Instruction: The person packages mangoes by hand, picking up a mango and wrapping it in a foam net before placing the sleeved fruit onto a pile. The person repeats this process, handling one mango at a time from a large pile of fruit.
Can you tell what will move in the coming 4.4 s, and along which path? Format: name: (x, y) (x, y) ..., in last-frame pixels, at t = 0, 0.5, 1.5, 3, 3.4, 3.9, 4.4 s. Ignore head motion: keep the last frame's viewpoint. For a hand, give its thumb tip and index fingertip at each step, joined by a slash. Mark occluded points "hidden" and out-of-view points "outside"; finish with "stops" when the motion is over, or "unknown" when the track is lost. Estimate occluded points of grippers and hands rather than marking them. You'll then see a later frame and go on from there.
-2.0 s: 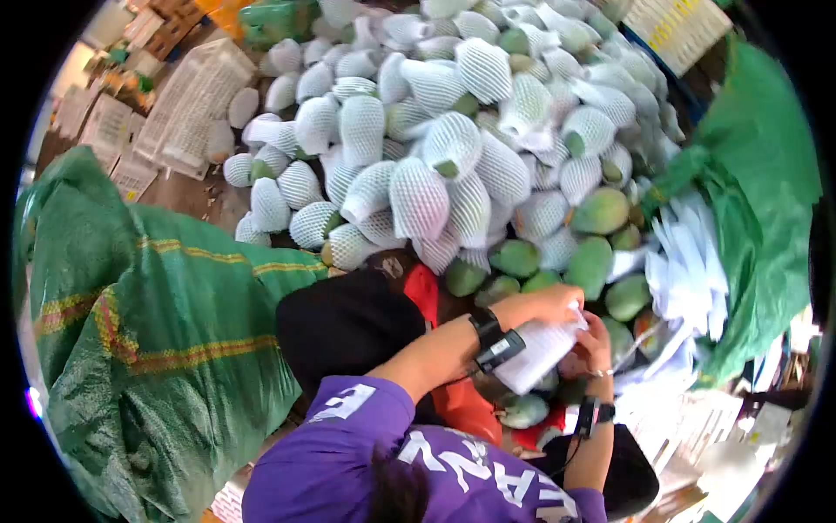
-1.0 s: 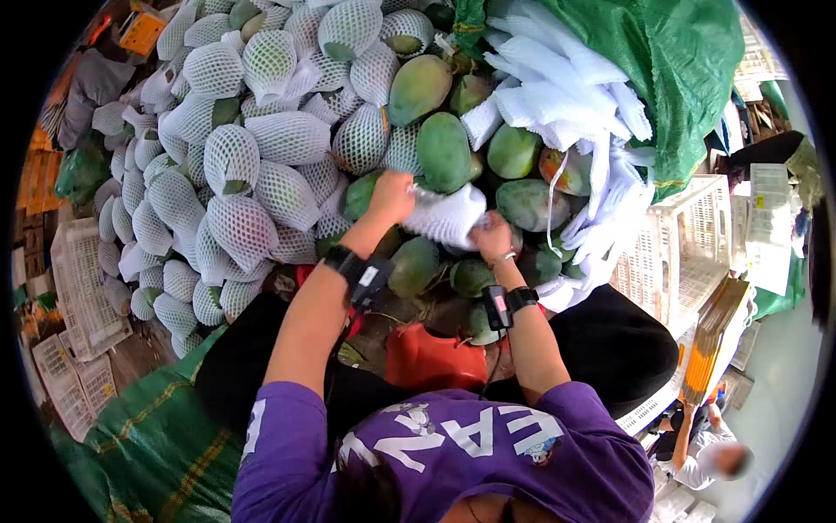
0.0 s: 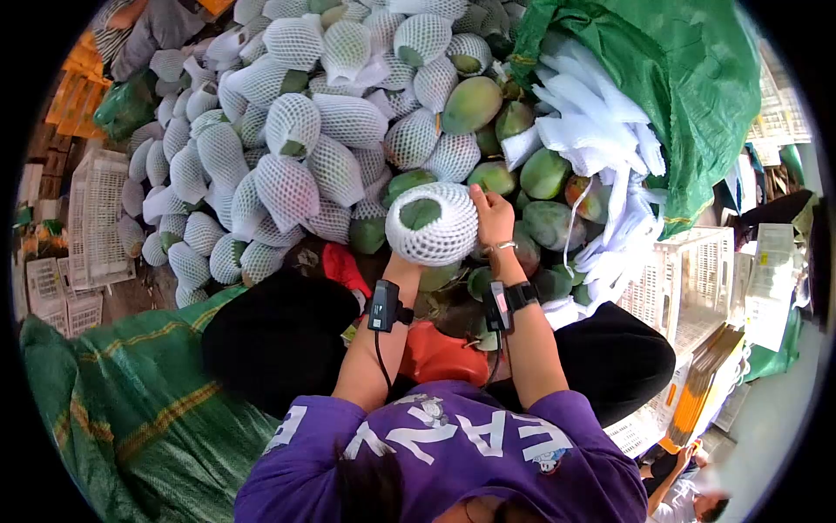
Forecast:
white foam net: (432, 225) (219, 140) hidden hidden hidden hidden hidden
green mango: (428, 221) (220, 140) hidden hidden hidden hidden hidden
white foam net: hidden hidden (461, 333) (422, 189) (426, 207) (399, 205) (264, 106)
green mango: (409, 183) (409, 183) (409, 183) (427, 195) (431, 213) (399, 208) (265, 106)
left hand: (400, 213)/(425, 200) (230, 166)/(240, 151) (485, 289)/(481, 276) (413, 177)/(431, 176) (390, 184)/(421, 176) (370, 210)/(391, 197) (258, 133)/(270, 117)
right hand: (472, 184)/(476, 201) (590, 218)/(609, 210) (479, 307)/(475, 298) (455, 167)/(456, 156) (454, 143)/(446, 160) (419, 213)/(425, 211) (569, 159)/(573, 147)

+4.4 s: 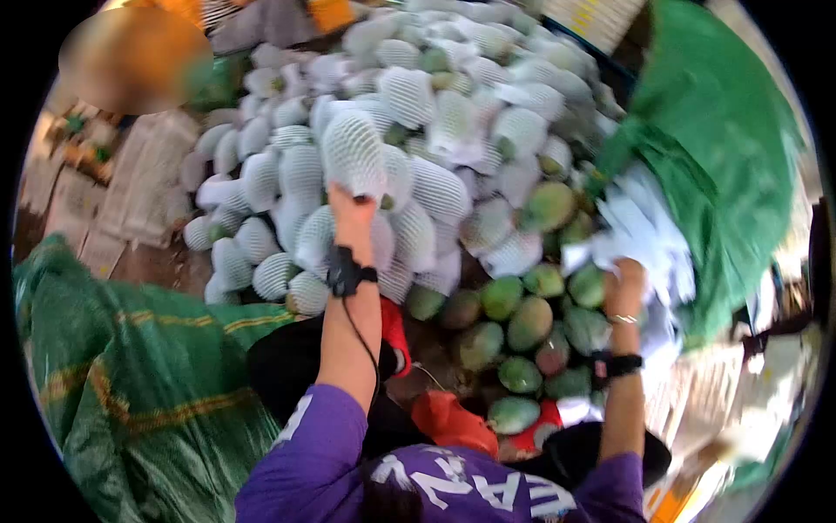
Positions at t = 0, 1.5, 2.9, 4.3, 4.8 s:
reddish green mango: (460, 310) hidden (490, 311) hidden hidden
white foam net: hidden hidden hidden (520, 334) (487, 292)
left hand: (342, 178)/(356, 167) (476, 322)/(477, 318) (452, 289)/(476, 282) (503, 353)/(503, 349) (488, 295)/(493, 297)
right hand: (608, 271)/(613, 261) (523, 315)/(510, 312) (491, 304)/(491, 293) (533, 335)/(528, 329) (516, 281)/(520, 275)

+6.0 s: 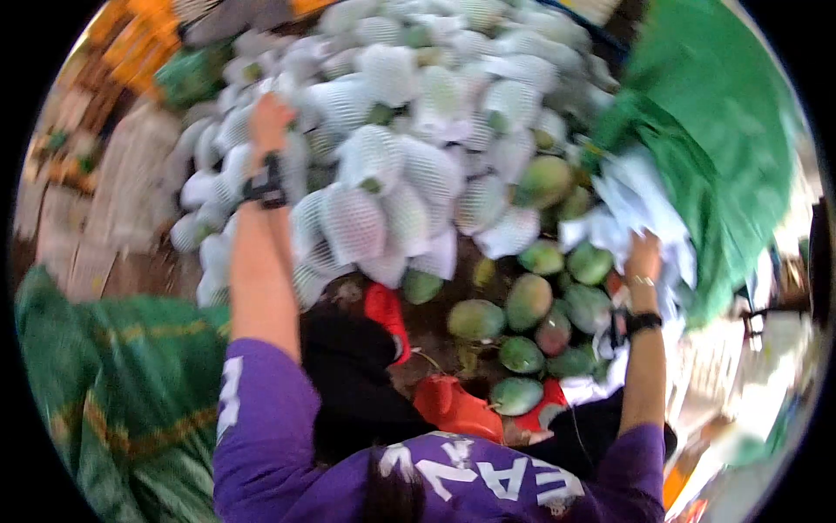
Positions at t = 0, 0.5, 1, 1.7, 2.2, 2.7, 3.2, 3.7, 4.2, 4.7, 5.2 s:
white foam net: hidden (513, 370) (533, 358) (484, 318) (487, 295) (409, 234) (301, 77) hidden hidden hidden hidden
green mango: (475, 319) (475, 319) (475, 319) (477, 328) (487, 304) (409, 234) (299, 84) hidden hidden hidden hidden
white foam net: hidden hidden hidden hidden hidden hidden hidden (565, 346) (519, 388) (534, 354) (537, 355)
left hand: (285, 105)/(281, 95) (532, 335)/(545, 313) (518, 365)/(521, 359) (463, 303)/(457, 291) (465, 270)/(486, 273) (389, 229)/(410, 213) (299, 112)/(305, 112) (564, 337)/(588, 299) (556, 366)/(548, 355) (532, 327)/(536, 324) (519, 338)/(513, 341)
right hand: (637, 250)/(633, 228) (545, 331)/(556, 309) (537, 344)/(537, 341) (502, 312)/(502, 305) (522, 281)/(515, 286) (538, 308)/(550, 297) (601, 354)/(613, 350) (588, 330)/(595, 323) (547, 387)/(542, 377) (544, 362)/(538, 354) (543, 356)/(546, 354)

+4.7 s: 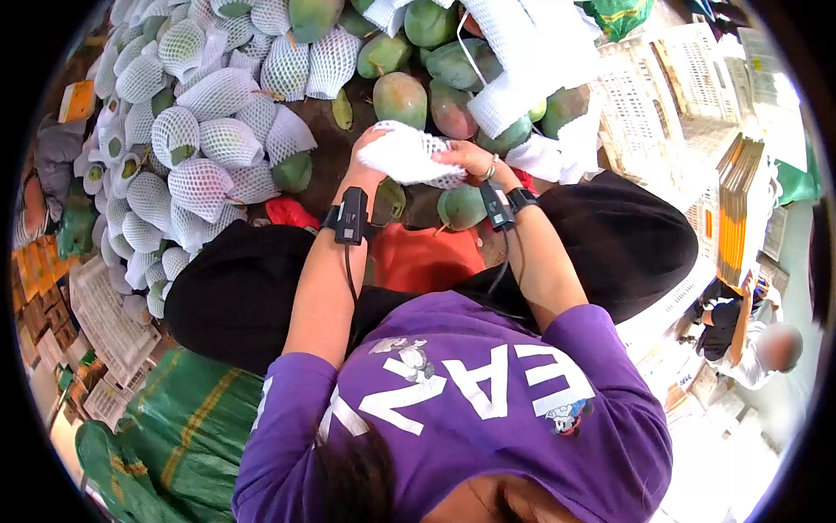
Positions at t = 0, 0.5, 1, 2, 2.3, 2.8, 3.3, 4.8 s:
white foam net: (410, 154) (430, 151) (335, 145) (85, 222) hidden hidden hidden hidden
dark green mango: (436, 161) (430, 164) (341, 149) (85, 222) hidden hidden hidden hidden
white foam net: hidden hidden hidden (468, 173) (423, 185) (455, 115) (458, 181) (214, 153)
pale green mango: (461, 207) (461, 207) (461, 207) (461, 207) (461, 207) (461, 207) (461, 195) (190, 168)
left hand: (392, 129)/(397, 123) (410, 146)/(416, 153) (320, 129)/(349, 109) (146, 131)/(148, 122) (419, 159)/(417, 118) (430, 149)/(436, 143) (437, 183)/(444, 202) (196, 180)/(201, 147)
right hand: (436, 153)/(432, 149) (454, 146)/(461, 142) (375, 96)/(384, 107) (439, 127)/(452, 105) (428, 124)/(436, 112) (473, 109)/(473, 106) (476, 155)/(489, 165) (470, 57)/(478, 50)

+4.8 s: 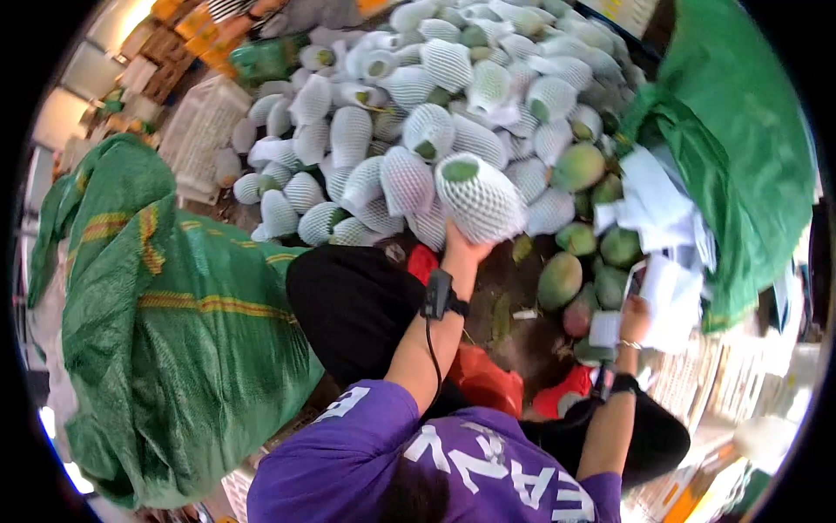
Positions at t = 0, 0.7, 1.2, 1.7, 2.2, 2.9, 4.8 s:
white foam net: hidden hidden hidden (535, 342) (572, 302) (574, 297) (336, 82)
yellowish green mango: (559, 281) (559, 281) (559, 281) (559, 281) (559, 281) (564, 291) (334, 78)
left hand: (451, 193)/(478, 182) (420, 105)/(425, 108) (530, 304)/(524, 300) (556, 305)/(556, 290) (548, 312)/(549, 310) (577, 265)/(580, 251) (338, 93)/(346, 90)
right hand: (630, 296)/(636, 295) (657, 290)/(682, 283) (672, 282)/(689, 256) (551, 319)/(561, 302) (586, 306)/(582, 299) (564, 308)/(557, 304) (514, 302)/(515, 304)

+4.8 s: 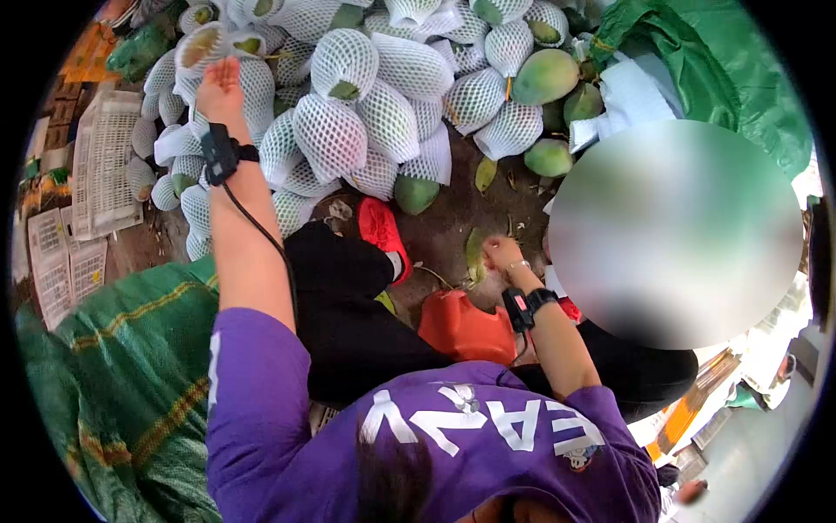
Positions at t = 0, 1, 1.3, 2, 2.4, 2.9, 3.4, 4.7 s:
round green mango: (415, 194) (486, 205) (499, 233) (555, 348) (544, 280) (460, 179) (228, 46) hidden
white foam net: (428, 157) (475, 161) (539, 203) (581, 274) (558, 220) (469, 156) (229, 44) hidden
left hand: (209, 65)/(218, 58) (489, 215)/(487, 198) (478, 228)/(493, 209) (570, 328)/(562, 279) (521, 236)/(546, 232) (428, 176)/(460, 157) (213, 30)/(227, 28) (532, 245)/(540, 235)
right hand: (485, 243)/(485, 242) (484, 166)/(502, 150) (535, 207)/(539, 211) (594, 333)/(606, 313) (579, 315)/(599, 305) (520, 252)/(527, 226) (578, 214)/(574, 182) (543, 216)/(531, 212)

